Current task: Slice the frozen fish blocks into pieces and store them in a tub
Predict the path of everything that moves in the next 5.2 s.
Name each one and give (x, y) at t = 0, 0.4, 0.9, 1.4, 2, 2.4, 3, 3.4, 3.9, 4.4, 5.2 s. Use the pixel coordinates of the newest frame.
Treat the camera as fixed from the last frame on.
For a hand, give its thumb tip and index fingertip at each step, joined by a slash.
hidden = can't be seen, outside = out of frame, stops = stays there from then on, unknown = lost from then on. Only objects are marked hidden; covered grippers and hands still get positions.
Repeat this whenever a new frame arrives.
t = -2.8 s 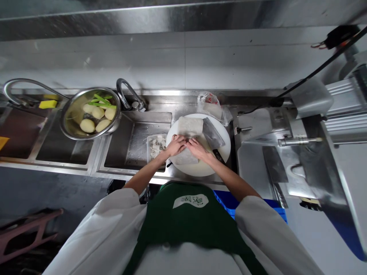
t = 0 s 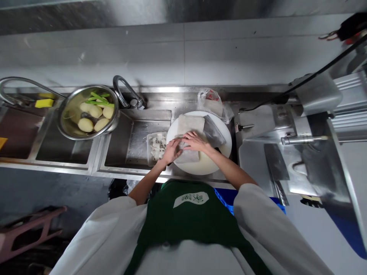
thin pale fish slice: (187, 153) (186, 158) (189, 159) (192, 125) stops
thin pale fish slice: hidden (186, 143) (186, 143) (186, 143) (187, 146) (185, 152) (186, 154) (183, 156) (185, 157) (184, 158) (185, 161)
left hand: (182, 150)/(183, 143) (182, 157)/(185, 157) (180, 164)/(180, 162) unknown
right hand: (185, 146)/(182, 142) (190, 154)/(189, 157) (195, 149)/(198, 157) (202, 117)/(202, 120) (191, 139)/(190, 137) (189, 141)/(185, 138) (186, 143)/(186, 141) (183, 143)/(182, 145) (181, 144)/(180, 146) (180, 145)/(181, 147) (178, 143)/(180, 146)

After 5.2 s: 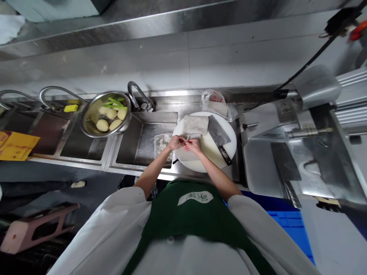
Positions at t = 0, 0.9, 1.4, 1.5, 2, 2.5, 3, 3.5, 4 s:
left hand: (187, 144)/(186, 143) (185, 142)/(185, 141) (184, 138)/(184, 137) (182, 136)/(183, 135) (174, 162)/(176, 161) (193, 224)/(193, 222) (179, 224)/(179, 223) (184, 157)/(187, 151) (189, 151)/(190, 147)
right hand: (183, 140)/(185, 144) (181, 141)/(184, 144) (182, 138)/(185, 142) (184, 139)/(186, 142) (187, 138)/(188, 141) (191, 144)/(195, 146) (199, 153)/(204, 157) (192, 155)/(193, 158) (189, 146)/(190, 148)

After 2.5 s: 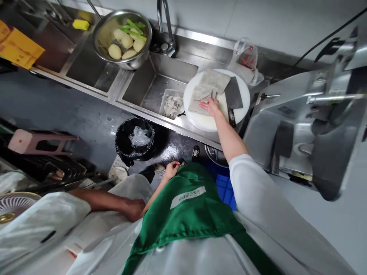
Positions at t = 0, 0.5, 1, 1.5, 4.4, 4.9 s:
thin pale fish slice: (202, 102) (203, 98) (204, 100) (206, 97) (207, 83) (213, 80)
left hand: (181, 164)/(181, 164) (169, 160)/(169, 160) (194, 102)/(199, 97) (200, 99)/(202, 97) (210, 56)/(210, 68) (215, 60)/(213, 61)
right hand: (204, 94)/(207, 98) (210, 100)/(214, 107) (202, 103)/(202, 108) (202, 93)/(202, 96) (224, 81)/(220, 86) (230, 75)/(226, 80)

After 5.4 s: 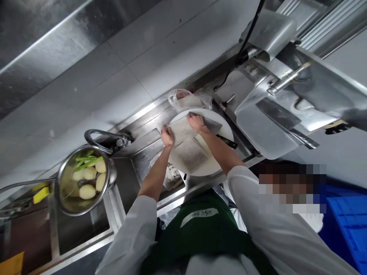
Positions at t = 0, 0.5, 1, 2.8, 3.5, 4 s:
thin pale fish slice: (191, 154) (187, 157) (187, 166) (181, 129) stops
right hand: (190, 117)/(189, 116) (190, 148)/(193, 142) (191, 162)/(187, 159) (192, 128)/(194, 122) (194, 146)/(194, 141) (193, 145)/(196, 141)

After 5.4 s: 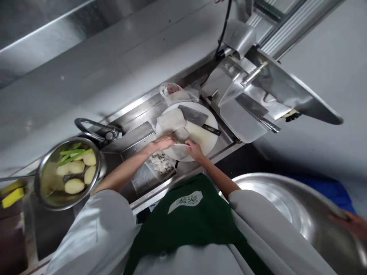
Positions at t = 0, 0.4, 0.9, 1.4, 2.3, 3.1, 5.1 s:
thin pale fish slice: (178, 150) (173, 149) (167, 123) (174, 121) (174, 122) (172, 123) hidden
thin pale fish slice: hidden hidden (183, 147) (183, 147) (183, 147) (182, 149) (176, 127)
right hand: (185, 147)/(184, 145) (179, 145)/(180, 144) (176, 112)/(178, 109) (180, 118)/(181, 115) (181, 108)/(180, 108) (185, 140)/(183, 136) (179, 116)/(180, 120)

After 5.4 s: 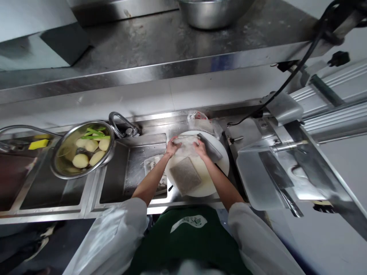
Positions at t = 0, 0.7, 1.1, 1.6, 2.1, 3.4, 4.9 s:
thin pale fish slice: (185, 176) (185, 176) (185, 176) (187, 177) (185, 184) (188, 146) (187, 147)
thin pale fish slice: hidden hidden hidden hidden (184, 173) (184, 173) (182, 182)
left hand: (183, 141)/(178, 136) (169, 146)/(171, 146) (176, 170)/(175, 169) (180, 172)/(182, 166) (186, 185)/(185, 183) (172, 142)/(171, 142) (181, 165)/(176, 169)
right hand: (192, 140)/(192, 141) (199, 150)/(198, 147) (183, 167)/(182, 162) (184, 167)/(182, 166) (187, 185)/(188, 186) (203, 150)/(202, 148) (186, 170)/(181, 166)

